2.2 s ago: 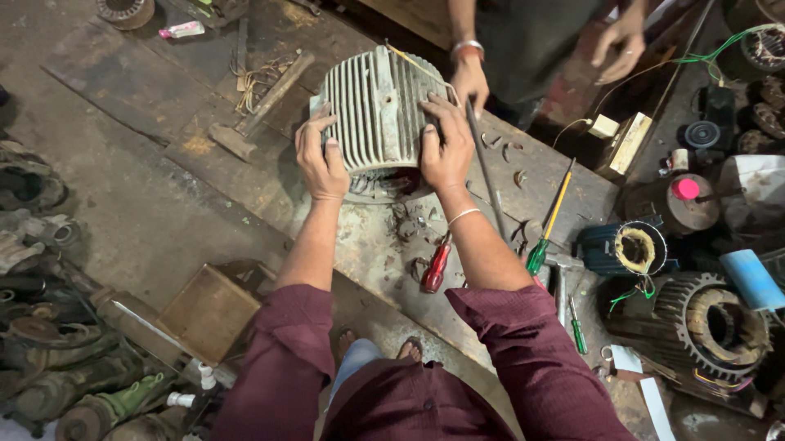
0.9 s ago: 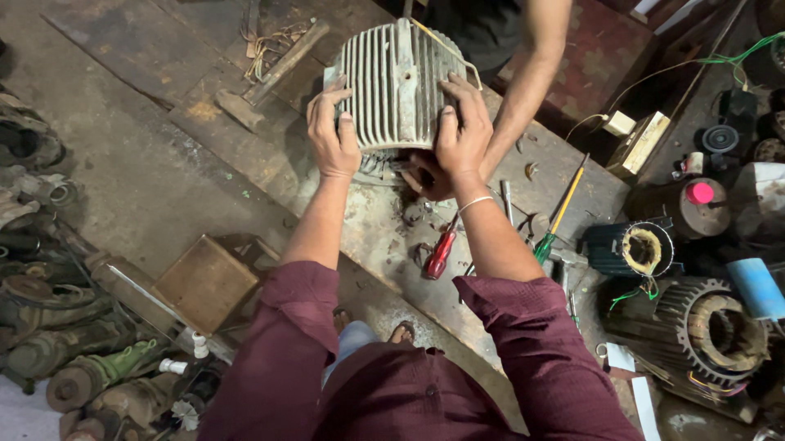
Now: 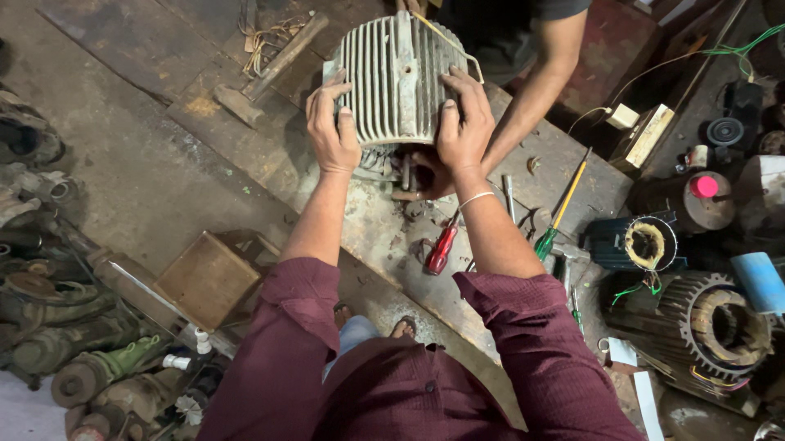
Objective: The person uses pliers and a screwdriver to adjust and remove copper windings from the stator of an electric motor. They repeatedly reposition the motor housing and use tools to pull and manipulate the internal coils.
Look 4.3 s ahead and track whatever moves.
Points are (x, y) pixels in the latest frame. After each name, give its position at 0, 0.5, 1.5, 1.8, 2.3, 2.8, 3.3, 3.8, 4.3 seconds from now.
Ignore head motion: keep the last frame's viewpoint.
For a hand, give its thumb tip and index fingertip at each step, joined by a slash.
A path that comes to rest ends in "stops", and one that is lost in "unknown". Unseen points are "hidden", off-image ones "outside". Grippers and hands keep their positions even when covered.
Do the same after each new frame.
left hand: (345, 104)/(348, 87) (345, 105)/(345, 87) (345, 105)/(346, 87) (344, 106)/(345, 87) (346, 108)/(347, 89) (345, 107)/(346, 89) (343, 107)/(344, 88) (349, 108)/(348, 88) (369, 109)/(372, 76)

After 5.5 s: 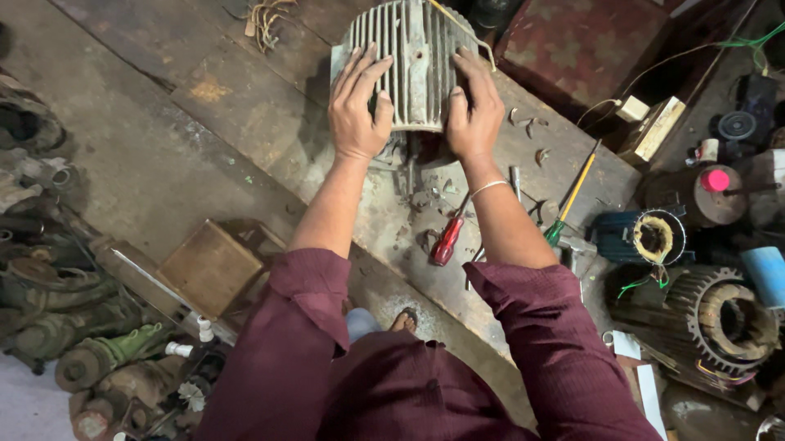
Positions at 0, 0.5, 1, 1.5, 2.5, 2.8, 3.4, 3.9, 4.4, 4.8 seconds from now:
grey finned motor housing: (410, 74) (406, 69) (400, 67) (394, 71) (393, 81) (399, 86) (405, 95) stops
reddish copper winding bundle: hidden hidden hidden hidden (417, 166) (417, 166) (419, 172) (419, 179) stops
left hand: (381, 90)/(387, 58) (379, 89)/(383, 57) (374, 88)/(379, 55) (372, 90)/(376, 55) (415, 90)/(425, 69) (418, 94)/(427, 70) (419, 94)/(430, 70) stops
right hand: (459, 90)/(457, 57) (456, 88)/(454, 57) (451, 84)/(449, 56) (447, 82)/(447, 59) (472, 134)/(491, 134) (401, 183)/(454, 176) (399, 192)/(430, 185) (398, 194)/(434, 185) (399, 202)/(429, 195) (398, 200)/(426, 200)

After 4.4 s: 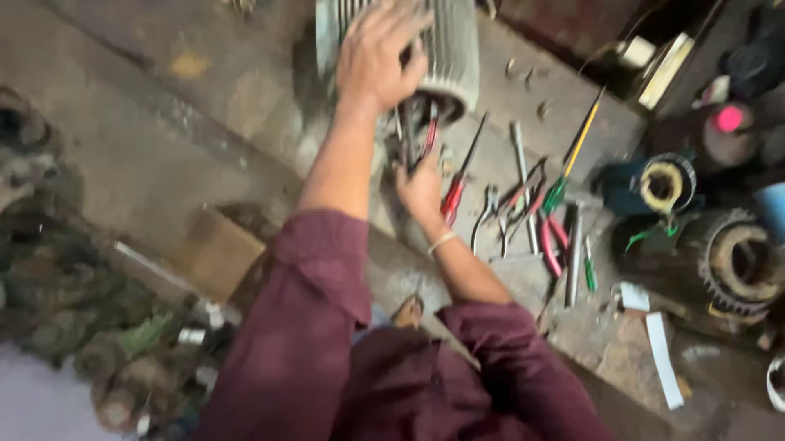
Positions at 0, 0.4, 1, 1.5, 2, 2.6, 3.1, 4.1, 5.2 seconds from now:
grey finned motor housing: (400, 51) (401, 53) (402, 51) (399, 48) (382, 37) (373, 45) (374, 47) (381, 46) (386, 53)
reddish copper winding bundle: (417, 145) (416, 144) (416, 147) (419, 137) (420, 122) (419, 123) (419, 123) (421, 127) (413, 145)
left hand: (416, 46)/(426, 19) (415, 45)/(428, 19) (416, 42)/(429, 15) (417, 39)/(427, 11) (410, 36)/(417, 7) (415, 41)/(416, 7) (418, 48)/(416, 10) (410, 37)/(417, 6) (407, 43)/(416, 14)
right hand: (397, 166)/(428, 158) (396, 165)/(424, 163) (394, 166)/(424, 168) (386, 164)/(409, 122) (394, 145)/(428, 102) (400, 135)/(418, 118) (398, 135)/(415, 119) (392, 142)/(415, 119) (408, 164)/(410, 161)

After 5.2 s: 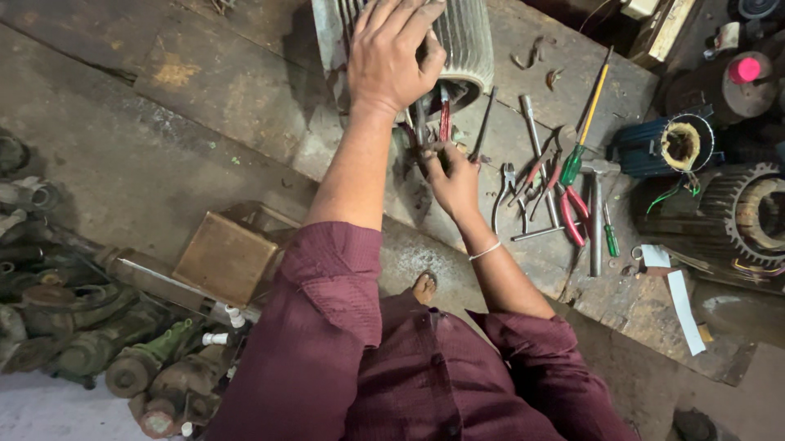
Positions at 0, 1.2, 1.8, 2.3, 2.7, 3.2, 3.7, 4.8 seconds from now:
grey finned motor housing: (407, 47) (404, 47) (380, 45) (361, 48) (352, 48) (355, 46) (361, 51) hidden
reddish copper winding bundle: (434, 132) (441, 122) (439, 116) (439, 116) (440, 115) (436, 109) (421, 145) (430, 133)
left hand: (431, 33)/outside (433, 34)/(430, 18) (426, 34)/(431, 3) (428, 38)/outside stops
right hand: (429, 152)/(431, 148) (387, 131)/(412, 110) (387, 126)/(416, 100) (389, 125)/(424, 93) (391, 125)/(431, 94) (393, 116)/(429, 83) (458, 139)/(458, 134) (449, 127)/(439, 150)

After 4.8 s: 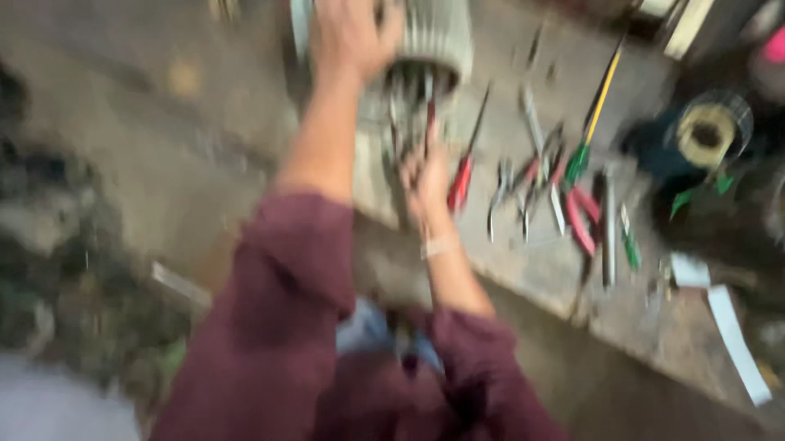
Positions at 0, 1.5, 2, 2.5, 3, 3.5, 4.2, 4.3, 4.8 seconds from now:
grey finned motor housing: hidden (294, 3) (294, 3) (294, 3) (294, 3) (294, 3) (294, 3) (294, 3) outside
reddish copper winding bundle: (417, 137) (513, 283) (465, 285) (492, 262) (469, 207) (466, 212) (592, 169) stops
right hand: (436, 130)/(427, 154) (529, 321)/(514, 336) (472, 339)/(458, 344) (479, 302)/(473, 299) (468, 200)/(478, 198) (478, 206)/(474, 214) (549, 236)/(551, 230) (535, 213)/(562, 196) (400, 138)/(416, 96)

